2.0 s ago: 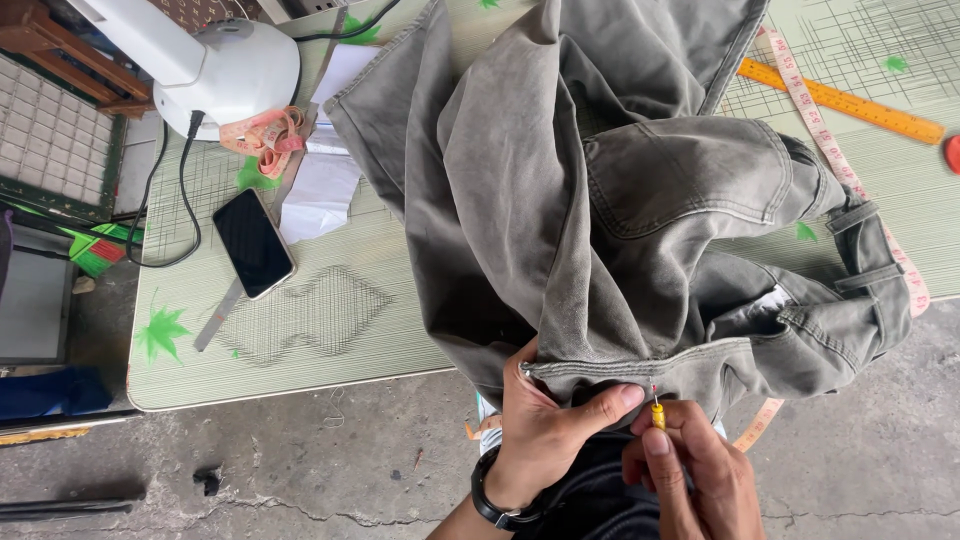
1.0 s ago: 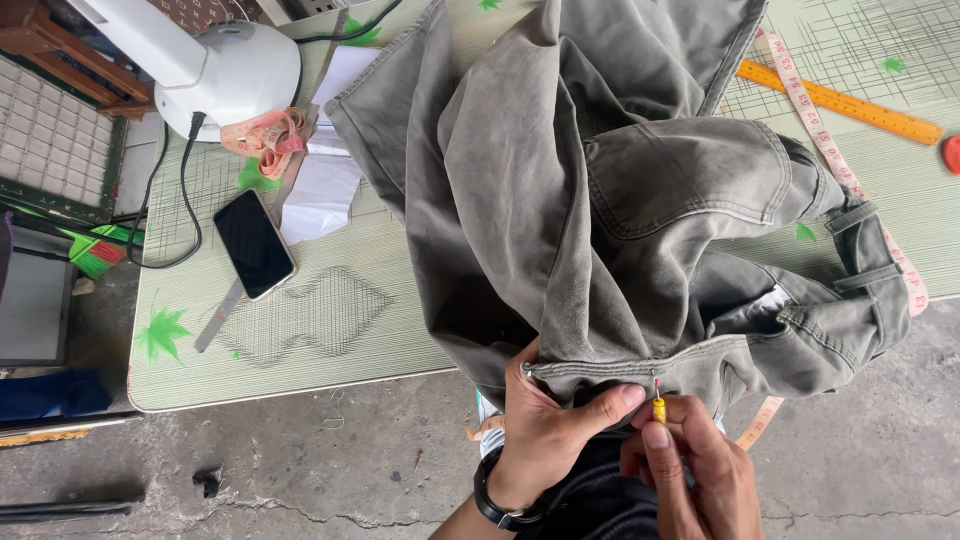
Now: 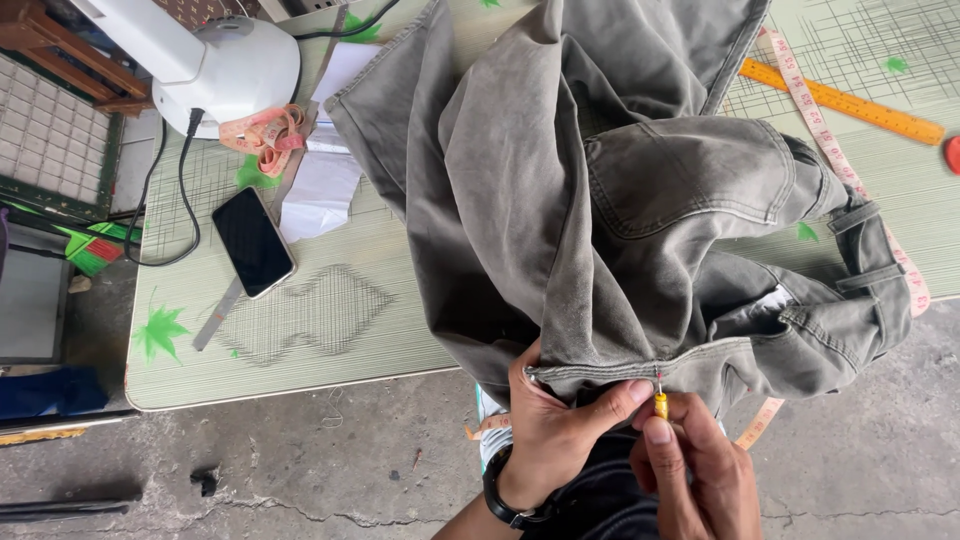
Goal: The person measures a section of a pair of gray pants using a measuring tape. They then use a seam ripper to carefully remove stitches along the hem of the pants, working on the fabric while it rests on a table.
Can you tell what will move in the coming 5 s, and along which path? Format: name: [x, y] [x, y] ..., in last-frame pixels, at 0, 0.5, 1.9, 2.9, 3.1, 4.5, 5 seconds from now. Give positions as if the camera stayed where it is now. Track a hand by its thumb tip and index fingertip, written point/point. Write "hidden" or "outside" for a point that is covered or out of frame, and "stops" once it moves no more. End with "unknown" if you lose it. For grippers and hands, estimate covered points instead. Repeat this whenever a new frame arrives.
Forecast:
yellow-handled seam ripper: [660, 403] [663, 388] [655, 419] [656, 408] [659, 411] [662, 401] [683, 380]
left hand: [650, 381]/[626, 367] [649, 384]/[633, 372] [624, 360]/[591, 397] [623, 362]/[597, 391] [622, 362]/[596, 389] [641, 386]/[603, 389] [651, 380]/[627, 411]
right hand: [656, 420]/[638, 428] [664, 404]/[636, 427] [655, 443]/[629, 450] [658, 430]/[626, 436] [659, 432]/[630, 440] [670, 420]/[631, 442] [692, 396]/[657, 435]

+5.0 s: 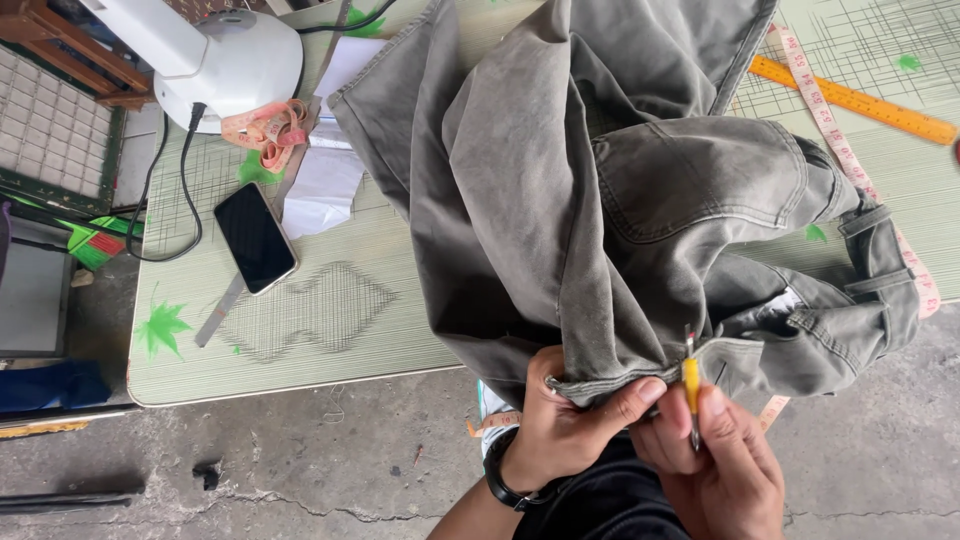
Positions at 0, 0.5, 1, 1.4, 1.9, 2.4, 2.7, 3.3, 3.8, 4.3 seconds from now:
gray pants: [626, 226] [625, 226] [627, 226] [627, 226] [625, 227] [626, 225] [625, 224] [632, 195] [604, 127] [581, 96]
yellow-handled seam ripper: [691, 381] [667, 422] [673, 424] [668, 416] [673, 420] [668, 412] [670, 412] [656, 204] [615, 160] [626, 206]
left hand: [660, 381]/[635, 412] [630, 371]/[604, 392] [637, 367]/[600, 406] [637, 369]/[600, 406] [650, 379]/[618, 409] [648, 383]/[608, 408] [643, 382]/[604, 385] [645, 219]/[653, 210] [569, 145]/[578, 144] [587, 151]/[587, 148]
right hand: [701, 397]/[665, 437] [673, 439]/[636, 455] [677, 439]/[637, 454] [676, 430]/[628, 439] [679, 436]/[635, 443] [676, 430]/[631, 434] [675, 428]/[631, 435] [658, 231]/[635, 265] [612, 175]/[598, 206] [622, 206]/[610, 234]

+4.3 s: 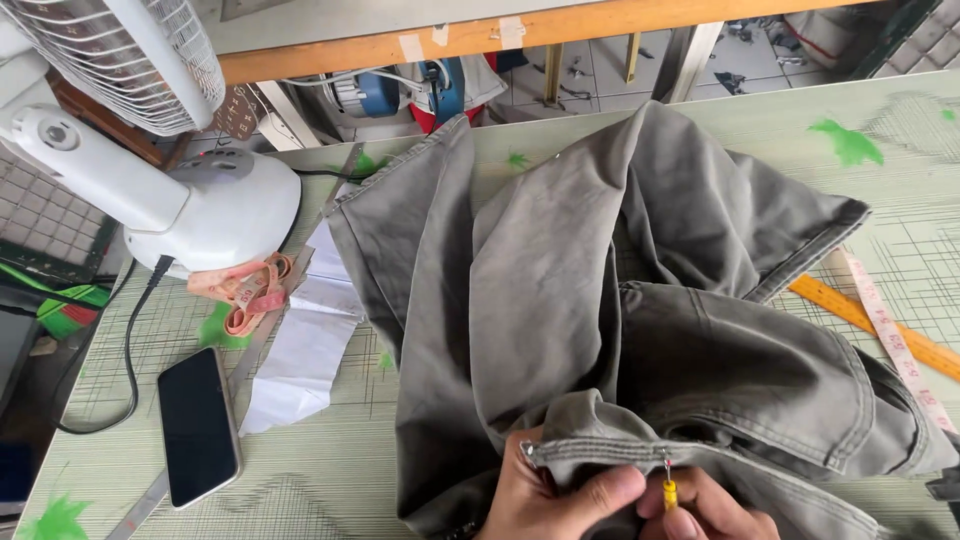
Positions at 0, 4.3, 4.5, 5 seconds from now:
gray pants: [622, 368] [698, 334] [739, 444] [760, 503]
yellow-handled seam ripper: [669, 492] [719, 497] [695, 493] [691, 522]
left hand: [630, 458]/[628, 439] [634, 379]/[611, 380] [662, 452]/[667, 453] [688, 518]/outside
right hand: [667, 503]/[645, 520] [741, 517]/[700, 477] [688, 526]/[664, 529] outside

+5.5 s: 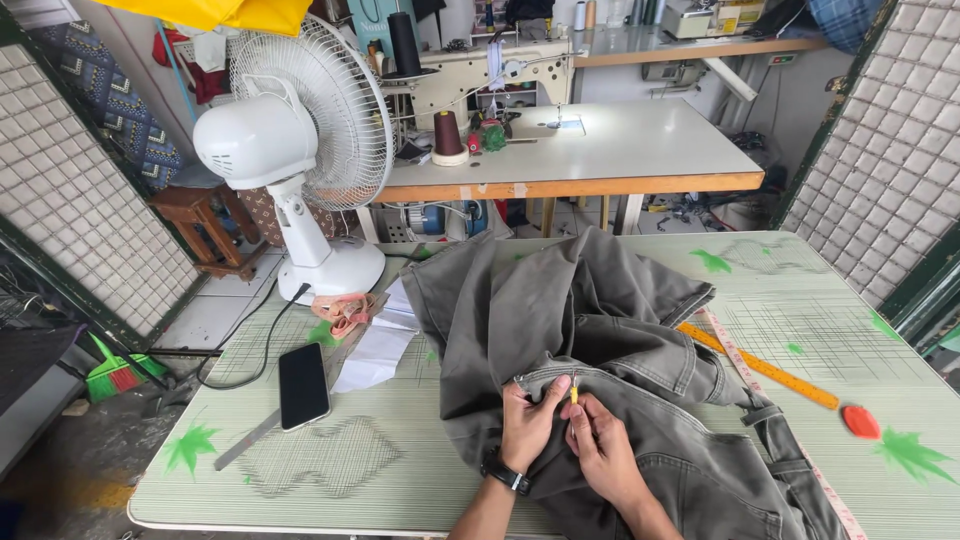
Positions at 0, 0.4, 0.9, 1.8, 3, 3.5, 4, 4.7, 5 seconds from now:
left hand: [566, 375]/[570, 389] [565, 376]/[569, 390] [564, 376]/[570, 387] [570, 378]/[565, 409] [556, 373]/[551, 401] [558, 374]/[556, 402] [571, 380]/[570, 400] [571, 382]/[574, 393] [570, 382]/[574, 390]

